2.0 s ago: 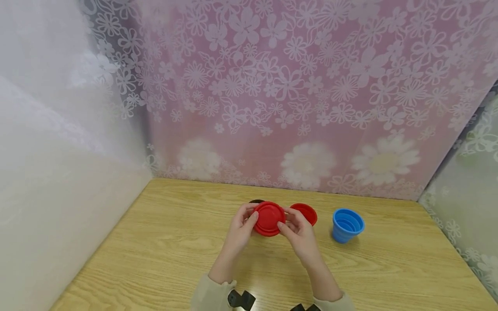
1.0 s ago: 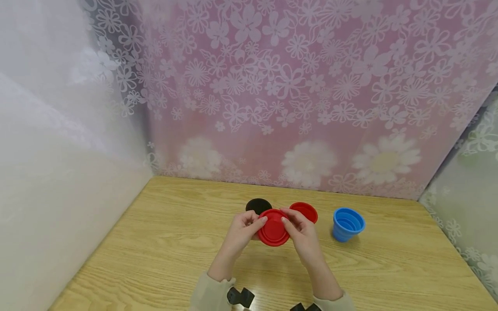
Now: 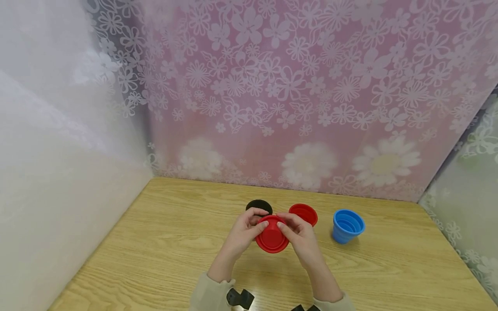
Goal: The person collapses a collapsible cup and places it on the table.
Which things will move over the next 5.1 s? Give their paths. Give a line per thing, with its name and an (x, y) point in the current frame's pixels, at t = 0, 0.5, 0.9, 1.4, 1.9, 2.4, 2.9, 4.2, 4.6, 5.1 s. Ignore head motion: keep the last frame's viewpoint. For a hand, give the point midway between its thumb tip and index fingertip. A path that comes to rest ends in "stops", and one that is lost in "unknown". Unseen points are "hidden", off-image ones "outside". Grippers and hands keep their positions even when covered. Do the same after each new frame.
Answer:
red collapsible cup: (272, 234) (272, 236) (271, 237) (271, 237) (271, 235) (273, 234) (277, 228) (273, 215) stops
right hand: (282, 219) (281, 220) (281, 222) (280, 223) (281, 221) (282, 219) (288, 214) (293, 216) stops

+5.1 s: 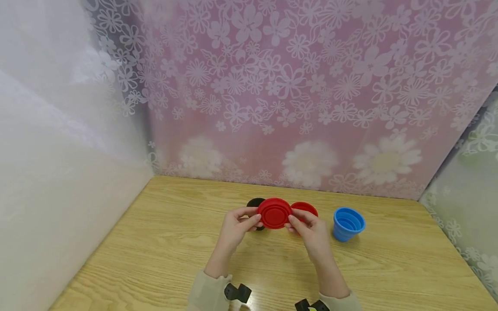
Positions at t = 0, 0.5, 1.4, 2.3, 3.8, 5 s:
red collapsible cup: (275, 213) (275, 214) (275, 217) (274, 217) (270, 214) (224, 222)
left hand: (266, 212) (264, 210) (264, 212) (264, 212) (262, 210) (218, 219)
right hand: (295, 213) (296, 211) (296, 212) (296, 212) (289, 212) (241, 220)

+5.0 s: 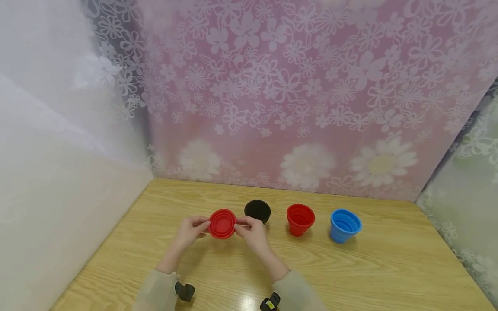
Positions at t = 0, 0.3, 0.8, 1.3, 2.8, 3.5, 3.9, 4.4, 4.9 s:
red collapsible cup: (223, 224) (215, 224) (214, 220) stops
left hand: (217, 221) (210, 221) (208, 219) (209, 218) (231, 216) (252, 215) (255, 216) (256, 214) (259, 208)
right hand: (240, 222) (231, 224) (230, 219) (230, 217) (247, 219) (275, 214) (272, 215) (272, 214) (279, 209)

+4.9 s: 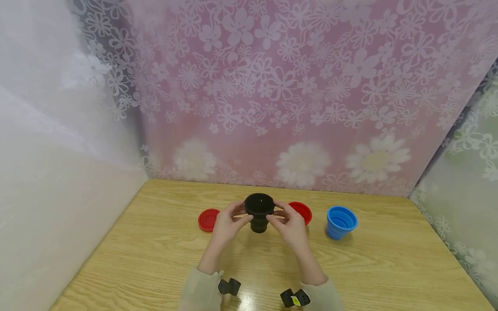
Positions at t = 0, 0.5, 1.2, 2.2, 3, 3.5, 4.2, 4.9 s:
black collapsible cup: (259, 212) (265, 213) (268, 226) (268, 228) (266, 229) (267, 224) (272, 218) (262, 213)
left hand: (255, 208) (259, 206) (262, 212) (264, 212) (264, 214) (265, 211) (266, 213) (257, 207)
right hand: (275, 208) (281, 208) (284, 211) (282, 212) (279, 216) (279, 213) (286, 209) (279, 209)

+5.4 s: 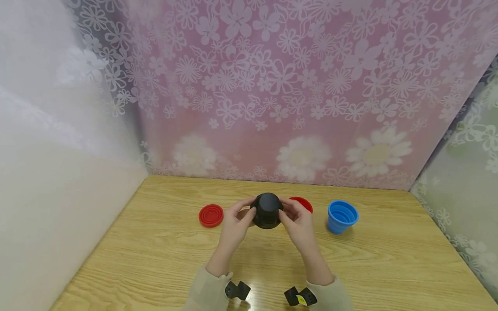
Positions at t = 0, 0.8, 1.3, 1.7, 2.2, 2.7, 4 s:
black collapsible cup: (267, 211) (268, 218) (265, 210) (260, 201) (263, 207) (266, 216) (266, 222)
left hand: (263, 203) (262, 212) (259, 201) (253, 195) (256, 201) (258, 213) (267, 206)

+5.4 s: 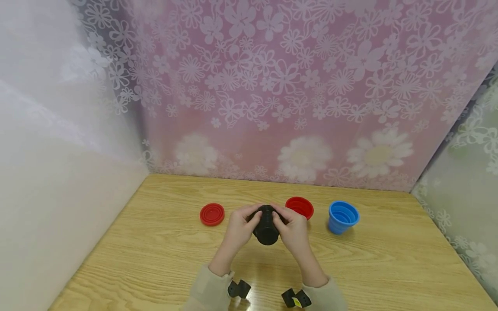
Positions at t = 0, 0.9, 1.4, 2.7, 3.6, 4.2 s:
black collapsible cup: (266, 225) (268, 221) (267, 218) (266, 216) (271, 213) (270, 213)

